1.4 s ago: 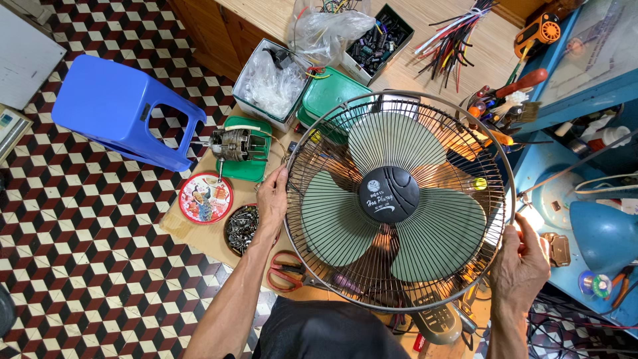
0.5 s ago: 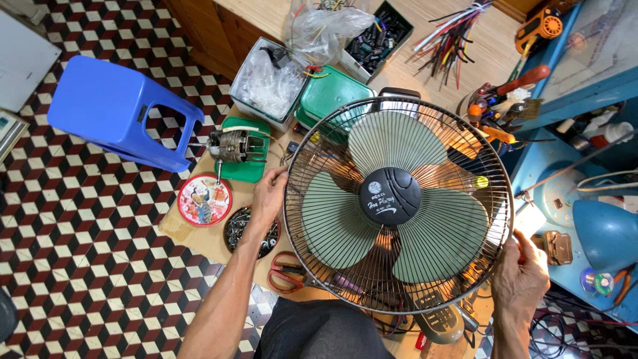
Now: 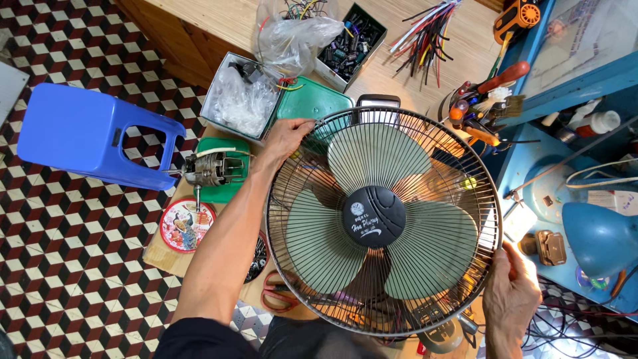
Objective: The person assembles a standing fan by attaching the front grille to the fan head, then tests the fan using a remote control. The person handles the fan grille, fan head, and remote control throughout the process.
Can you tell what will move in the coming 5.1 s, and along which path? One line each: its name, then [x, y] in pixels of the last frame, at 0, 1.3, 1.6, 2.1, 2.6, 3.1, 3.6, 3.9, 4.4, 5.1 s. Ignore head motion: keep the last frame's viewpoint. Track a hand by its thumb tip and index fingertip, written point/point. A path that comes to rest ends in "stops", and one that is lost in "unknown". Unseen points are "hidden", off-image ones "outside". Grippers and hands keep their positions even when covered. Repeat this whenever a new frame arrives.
left hand: [314, 123]/[316, 122] [315, 127]/[323, 123] [316, 126]/[324, 123] [315, 126]/[322, 122] [316, 129]/[323, 126] [321, 125]/[321, 129] [325, 122]/[332, 125] [334, 120]/[332, 129] [334, 125]/[330, 127] [333, 120]/[337, 121]
right hand: [502, 252]/[504, 241] [500, 243]/[500, 240] [499, 243]/[499, 238] [499, 245]/[500, 237] [497, 245]/[498, 237] [493, 247]/[493, 237] [500, 213]/[494, 207] [501, 203]/[499, 201] [501, 204]/[504, 200] [498, 212]/[500, 201]

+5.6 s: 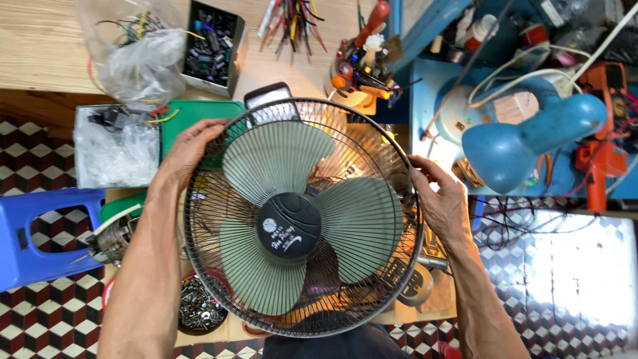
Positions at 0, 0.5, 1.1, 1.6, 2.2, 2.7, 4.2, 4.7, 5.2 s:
electric fan with green blades and wire grille: [295, 222] [292, 218] [289, 217] [290, 218] [290, 219] [290, 220] [291, 195] [290, 202] [295, 205]
left hand: [221, 129]/[231, 125] [218, 126]/[227, 121] [217, 125]/[224, 121] [216, 127]/[226, 122] [216, 127]/[226, 123] [217, 128]/[225, 122] [221, 289]/[218, 276] [252, 307]/[253, 301] [257, 308]/[254, 299]
right hand: [412, 173]/[410, 158] [416, 182]/[413, 173] [409, 179]/[408, 170] [409, 173]/[409, 165] [409, 177]/[415, 159] [410, 178]/[409, 167] [411, 225]/[406, 204] [404, 241]/[407, 217] [408, 247]/[408, 223]

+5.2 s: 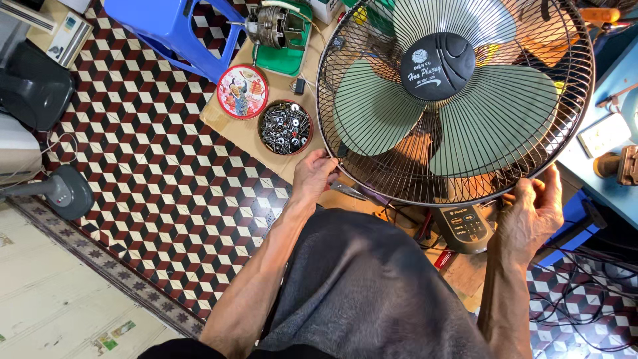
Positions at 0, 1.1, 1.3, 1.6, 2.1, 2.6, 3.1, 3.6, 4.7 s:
electric fan with green blades and wire grille: [445, 76] [442, 76] [446, 80] [445, 78] [446, 78] [438, 80] [448, 72] [440, 78] [432, 86]
left hand: [335, 160]/[334, 155] [333, 160]/[336, 159] [333, 163]/[335, 159] [330, 147]/[323, 136] [320, 71]/[328, 77] [314, 92]/[315, 90] [328, 141]/[331, 135] [336, 164]/[337, 154] [364, 189]/[364, 183]
right hand: [524, 182]/[545, 157] [521, 181]/[545, 156] [525, 188]/[540, 163] [525, 186]/[549, 157] [528, 181]/[542, 156] [519, 175]/[531, 154] [508, 185]/[518, 173] [495, 193]/[505, 183] [467, 202]/[481, 188]

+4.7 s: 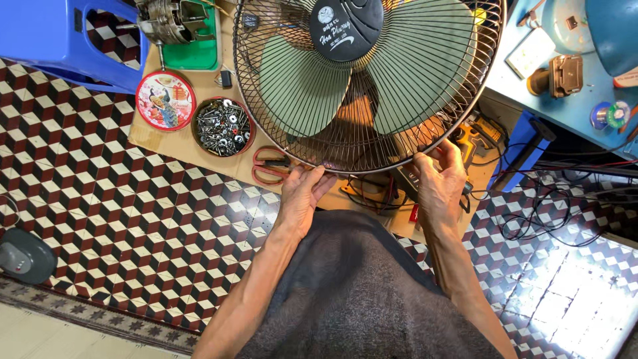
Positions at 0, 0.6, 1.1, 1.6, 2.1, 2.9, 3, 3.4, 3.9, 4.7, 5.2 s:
electric fan with green blades and wire grille: [356, 42] [363, 23] [352, 27] [339, 32] [340, 26] [333, 35] [331, 38] [337, 35] [337, 17] [357, 27] [349, 33]
left hand: [321, 168]/[320, 161] [417, 99]/[418, 88] [492, 58]/[488, 46] [484, 64]/[490, 46] [483, 68]/[484, 50] [452, 102]/[462, 85] [439, 122]/[445, 107] [436, 128]/[432, 105] [458, 152]/[441, 130] [318, 175]/[324, 177] [327, 171]/[334, 173]
right hand: [420, 154]/[431, 135] [446, 136]/[447, 134] [450, 127]/[449, 127] [464, 107]/[451, 108] [471, 94]/[468, 95] [414, 142]/[407, 133] [415, 143]/[403, 135] [419, 145]/[406, 131] [386, 160]/[387, 155] [464, 127]/[458, 116] [453, 120]/[459, 122]

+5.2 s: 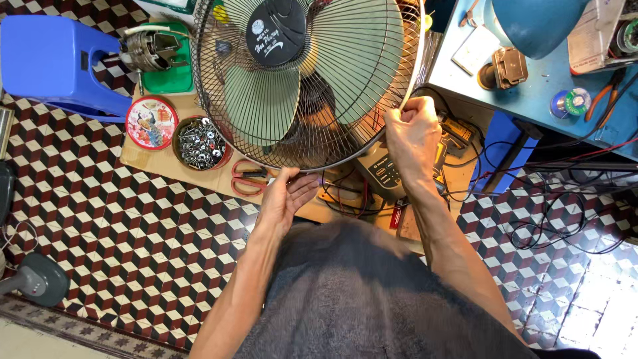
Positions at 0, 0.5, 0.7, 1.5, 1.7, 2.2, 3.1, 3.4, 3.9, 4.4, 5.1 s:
electric fan with green blades and wire grille: [292, 42] [295, 39] [296, 47] [280, 32] [281, 26] [285, 28] [282, 12] [289, 14] [286, 17] [280, 21] [283, 7]
left hand: [293, 169]/[302, 172] [331, 179]/[328, 173] [359, 172]/[352, 155] [186, 105]/[180, 102] [183, 95]/[204, 91] [194, 101]/[225, 93] [188, 10]/outside [427, 21]/[438, 10] [416, 27]/[420, 24] [414, 12]/[412, 14] outside/[404, 5]
right hand: [395, 110]/[403, 112] [386, 128]/[397, 119] [386, 128]/[396, 121] outside outside [415, 7]/[408, 11] [411, 41]/[414, 47] [418, 42]/[421, 47] [417, 48]/[415, 55] [406, 94]/[394, 87] [415, 21]/[403, 33]

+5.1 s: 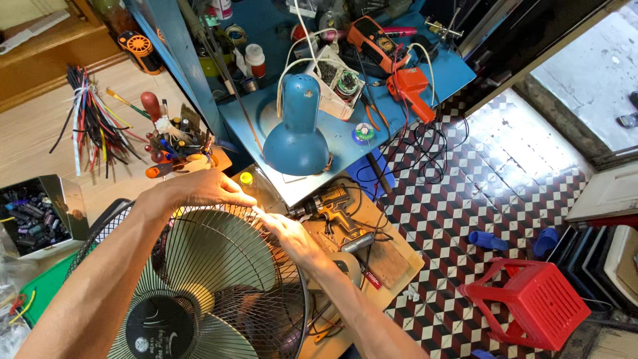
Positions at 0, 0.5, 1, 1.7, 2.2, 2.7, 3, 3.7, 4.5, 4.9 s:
electric fan with green blades and wire grille: [174, 309] [189, 307] [201, 313] [197, 313] [196, 308] [198, 306] [200, 301] [196, 306] [187, 311] [185, 312]
left hand: [247, 202]/[243, 200] [242, 192]/[224, 195] outside outside outside outside outside [230, 193]/[226, 194] [230, 197]/[229, 196] [241, 204]/[241, 199]
right hand: [266, 215]/[262, 215] [260, 200]/[257, 215] [230, 193]/[242, 204] [254, 195]/[251, 208] [249, 199]/[252, 200] [258, 188]/[266, 192] [254, 200]/[256, 208] [252, 202]/[256, 206] [258, 215]/[255, 218] [261, 215]/[260, 221]

